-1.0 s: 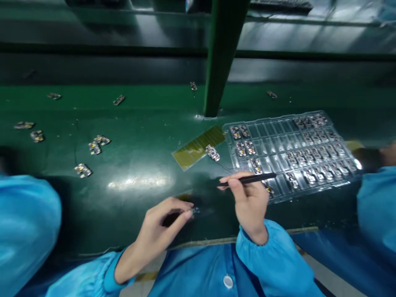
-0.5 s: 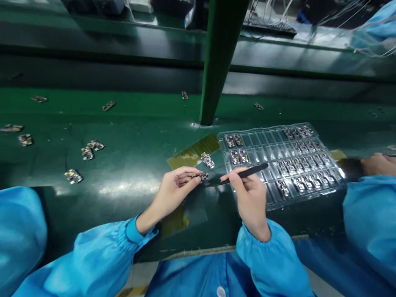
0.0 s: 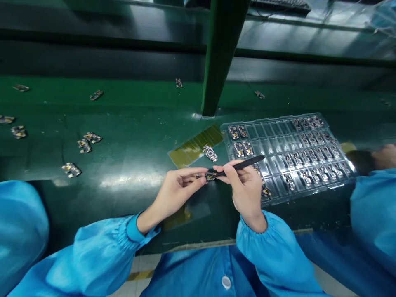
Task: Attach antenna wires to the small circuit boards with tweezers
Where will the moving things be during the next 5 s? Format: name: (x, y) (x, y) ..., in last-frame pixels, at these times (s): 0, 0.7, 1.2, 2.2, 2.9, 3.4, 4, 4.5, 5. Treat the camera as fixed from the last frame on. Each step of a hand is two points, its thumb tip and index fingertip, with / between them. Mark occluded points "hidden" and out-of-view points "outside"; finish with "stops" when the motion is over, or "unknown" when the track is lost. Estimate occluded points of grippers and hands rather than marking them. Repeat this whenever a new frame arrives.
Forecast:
black tweezers: (238, 166) (237, 167) (233, 175) (248, 198) (236, 195) (236, 194) (237, 195) (247, 195) (219, 264)
small circuit board with antenna wire: (210, 176) (210, 178) (206, 179) (175, 158) (145, 91) stops
small circuit board with antenna wire: (210, 153) (210, 153) (210, 153) (210, 153) (210, 153) (208, 152) (207, 148) (204, 183) (201, 182)
left hand: (208, 181)/(208, 171) (208, 182)/(209, 175) (206, 180)/(202, 177) (188, 157)/(183, 153) (164, 98)/(162, 91) (212, 156)/(215, 145) (214, 153)/(214, 147) (201, 175)/(195, 172) (199, 178)/(198, 173)
right hand: (226, 163)/(225, 166) (223, 164)/(224, 167) (215, 175)/(216, 173) (228, 190)/(227, 189) (218, 189)/(216, 189) (218, 189)/(217, 190) (220, 189)/(217, 191) (224, 192)/(224, 189) (210, 275)/(205, 265)

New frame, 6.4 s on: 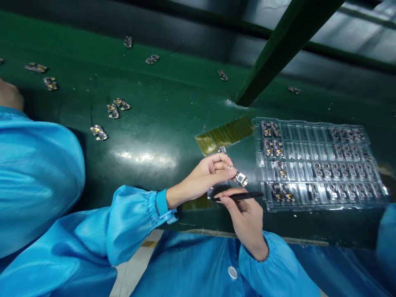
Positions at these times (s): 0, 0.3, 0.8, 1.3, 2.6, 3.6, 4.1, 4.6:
black tweezers: (238, 196) (241, 197) (238, 196) (252, 193) (283, 171) (278, 170) (273, 178) (277, 196)
small circuit board with antenna wire: (241, 178) (239, 179) (204, 231) (207, 224) (253, 174) (253, 174) (252, 172) (255, 171)
left hand: (238, 173)/(231, 170) (235, 170)/(227, 167) (204, 233)/(208, 235) (207, 221)/(208, 223) (239, 176)/(241, 171) (238, 177)/(240, 173) (239, 176)/(237, 171) (239, 169)/(234, 164)
right hand: (222, 194)/(220, 197) (225, 196)/(223, 198) (221, 195)/(219, 197) (239, 188)/(237, 190) (267, 165)/(263, 167) (260, 166)/(259, 168) (252, 172)/(251, 172) (254, 186)/(259, 181)

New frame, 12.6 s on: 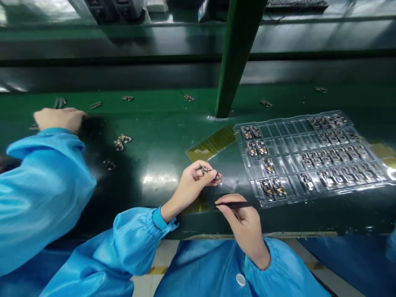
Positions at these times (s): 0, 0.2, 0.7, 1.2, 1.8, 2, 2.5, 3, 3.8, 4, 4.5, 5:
black tweezers: (234, 205) (228, 202) (228, 203) (228, 200) (228, 197) (228, 197) (231, 194) (267, 184) (267, 164) (269, 166) (258, 166) (251, 166)
small circuit board with antenna wire: (212, 174) (213, 176) (216, 177) (213, 177) (205, 236) (205, 234) (203, 232) (195, 213) (216, 176) (218, 177) (221, 176) (221, 178)
left hand: (217, 171)/(211, 171) (219, 175)/(214, 175) (224, 178)/(219, 178) (220, 176)/(216, 175) (208, 240)/(212, 241) (207, 238)/(210, 239) (208, 236)/(210, 236) (202, 211)/(200, 208) (226, 179)/(221, 176) (226, 180)/(223, 180) (226, 182)/(224, 171) (227, 182)/(228, 173)
right hand: (221, 205)/(219, 203) (215, 203)/(214, 203) (215, 204)/(213, 204) (215, 200)/(214, 202) (215, 199)/(215, 200) (214, 199)/(215, 200) (218, 196)/(218, 196) (264, 178)/(262, 182) (257, 160)/(257, 162) (258, 161)/(258, 164) (244, 164)/(245, 165) (237, 165)/(239, 167)

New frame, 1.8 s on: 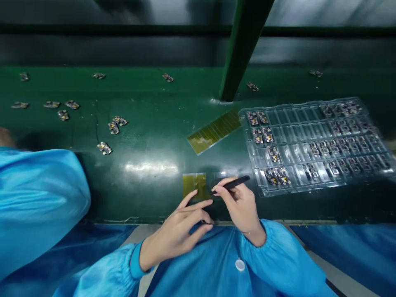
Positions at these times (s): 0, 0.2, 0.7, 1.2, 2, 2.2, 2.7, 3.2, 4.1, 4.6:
black tweezers: (230, 185) (230, 185) (234, 181) (275, 171) (277, 151) (279, 153) (265, 153) (258, 153) (258, 155) (266, 160)
small circuit board with antenna wire: (205, 221) (205, 220) (205, 218) (199, 201) (223, 156) (225, 158) (230, 158) (228, 160) (226, 160) (224, 158)
left hand: (208, 225)/(213, 226) (207, 224)/(210, 224) (208, 221)/(211, 221) (203, 198)/(202, 195) (230, 166)/(224, 163) (229, 167)/(226, 167) (229, 169)/(227, 158) (230, 170)/(232, 160) (229, 168)/(231, 164) (228, 168)/(228, 164)
right hand: (216, 186)/(216, 188) (216, 186)/(216, 187) (220, 183)/(220, 183) (272, 166)/(269, 169) (265, 146)/(264, 149) (267, 147)/(266, 150) (251, 150)/(251, 152) (243, 151)/(244, 153) (240, 154)/(242, 156) (246, 158)/(248, 156)

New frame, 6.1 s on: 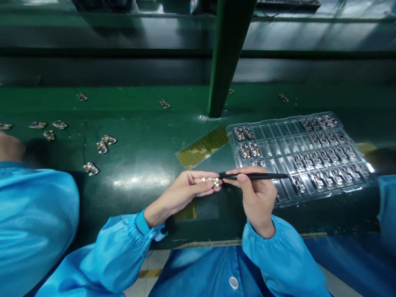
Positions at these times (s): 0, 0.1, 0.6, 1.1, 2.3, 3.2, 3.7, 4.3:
black tweezers: (254, 177) (254, 177) (255, 176) (254, 176) (262, 174) (312, 208) (273, 194) (265, 211)
small circuit board with antenna wire: (211, 181) (211, 181) (209, 182) (206, 181) (180, 94) stops
small circuit board: hidden hidden hidden hidden hidden (263, 190) (263, 190) (239, 202)
right hand: (239, 173)/(238, 172) (239, 173)/(238, 172) (240, 173)/(239, 172) (240, 172)/(240, 172) (249, 170)/(247, 171) (296, 200)/(293, 201) (262, 191)/(264, 191) (250, 206)/(248, 205)

